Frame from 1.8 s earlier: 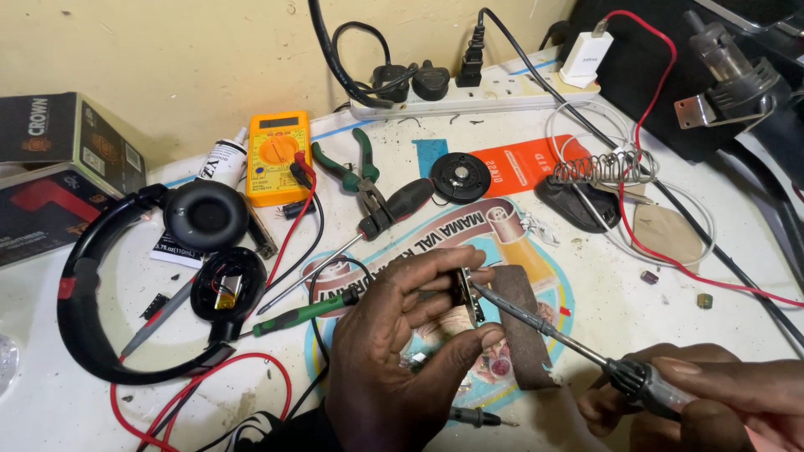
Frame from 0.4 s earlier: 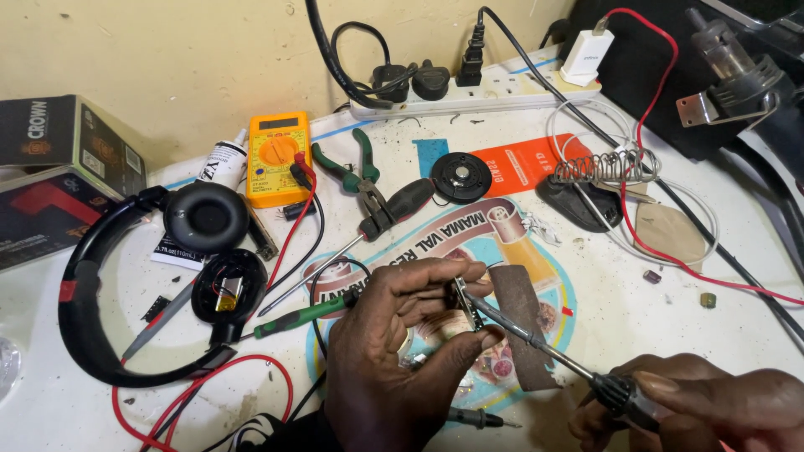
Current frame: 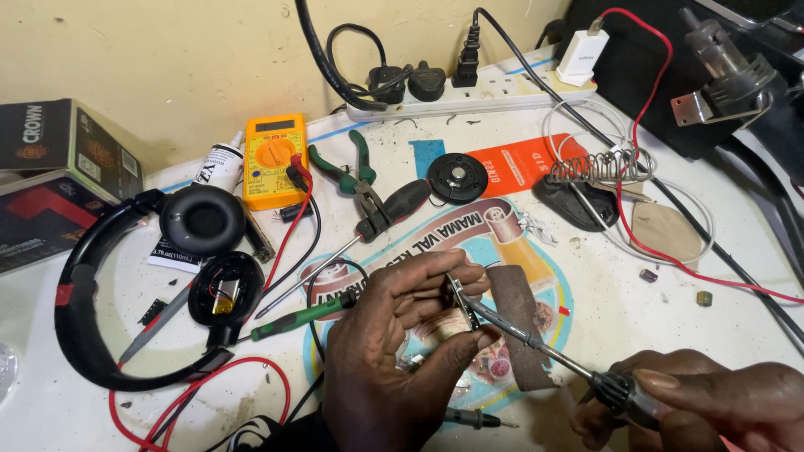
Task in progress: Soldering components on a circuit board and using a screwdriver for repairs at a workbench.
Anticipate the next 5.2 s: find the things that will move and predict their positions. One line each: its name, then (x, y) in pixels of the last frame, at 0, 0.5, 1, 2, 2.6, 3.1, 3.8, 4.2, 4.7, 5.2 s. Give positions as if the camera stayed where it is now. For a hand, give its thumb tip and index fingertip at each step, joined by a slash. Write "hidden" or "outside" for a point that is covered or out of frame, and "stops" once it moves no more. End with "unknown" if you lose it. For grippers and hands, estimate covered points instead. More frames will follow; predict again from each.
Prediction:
soldering iron with translucent handle: (628, 398) (645, 397) (693, 345) (656, 322) (612, 307) (579, 334) (617, 351) (616, 348) (612, 345) (605, 334)
small green circuit board: (462, 303) (462, 303) (478, 309) (455, 360) (462, 369) (477, 360) (527, 396) (526, 397) (517, 392) (525, 399)
left hand: (496, 332)/(452, 256) (490, 334)/(453, 251) (464, 315)/(469, 277) (412, 334)/(410, 306) (465, 370)/(460, 351) (494, 370)/(480, 355) (524, 402)/(510, 393) (525, 402)/(511, 389) (524, 407)/(516, 380) (512, 379)/(508, 383)
right hand: (629, 371)/(591, 430) (691, 398)/(646, 381) (735, 357)/(728, 332) (678, 309)/(660, 307) (606, 315)/(621, 291) (539, 390)/(556, 322) (554, 422)/(603, 356) (558, 422)/(604, 354) (557, 411)/(598, 346) (559, 398)/(590, 332)

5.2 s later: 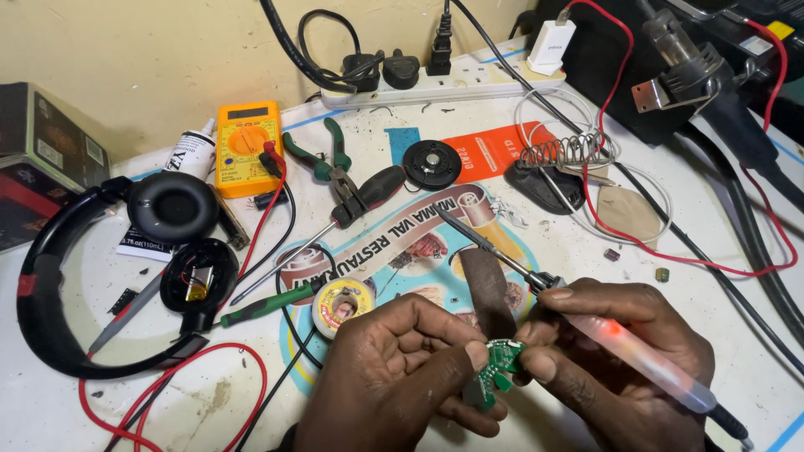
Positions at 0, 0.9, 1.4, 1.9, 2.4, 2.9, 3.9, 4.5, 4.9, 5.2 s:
soldering iron with translucent handle: (568, 305) (569, 302) (572, 297) (587, 284) (587, 361) (563, 361) (558, 361) (557, 357) (551, 361) (546, 361)
small green circuit board: (495, 369) (498, 374) (506, 380) (426, 324) stops
left hand: (482, 350)/(479, 355) (487, 350)/(480, 357) (494, 351)/(482, 355) (436, 312)/(428, 319) (424, 331)/(428, 316) (423, 330)/(420, 325) stops
right hand: (526, 367)/(554, 303) (539, 361)/(557, 299) (552, 357)/(561, 293) (582, 315)/(572, 267) (579, 359)/(595, 339) (548, 364)/(563, 344) (542, 365)/(554, 345) (544, 358)/(555, 350) (536, 361)/(548, 346) (532, 362)/(543, 348)

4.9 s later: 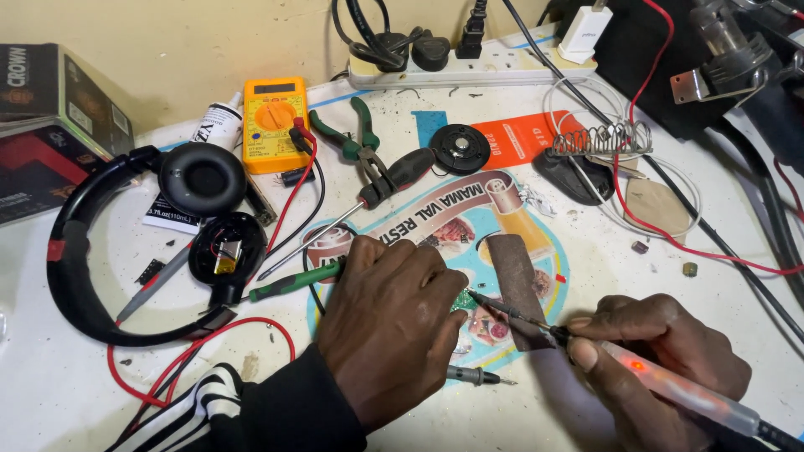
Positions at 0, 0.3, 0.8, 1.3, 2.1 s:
soldering iron with translucent handle: (587, 345) (581, 345) (606, 345) (596, 341) (621, 316)
right hand: (572, 344)/(583, 331) (567, 346)/(579, 332) (596, 345)/(605, 338) (586, 334)/(593, 330) (616, 303)/(628, 305)

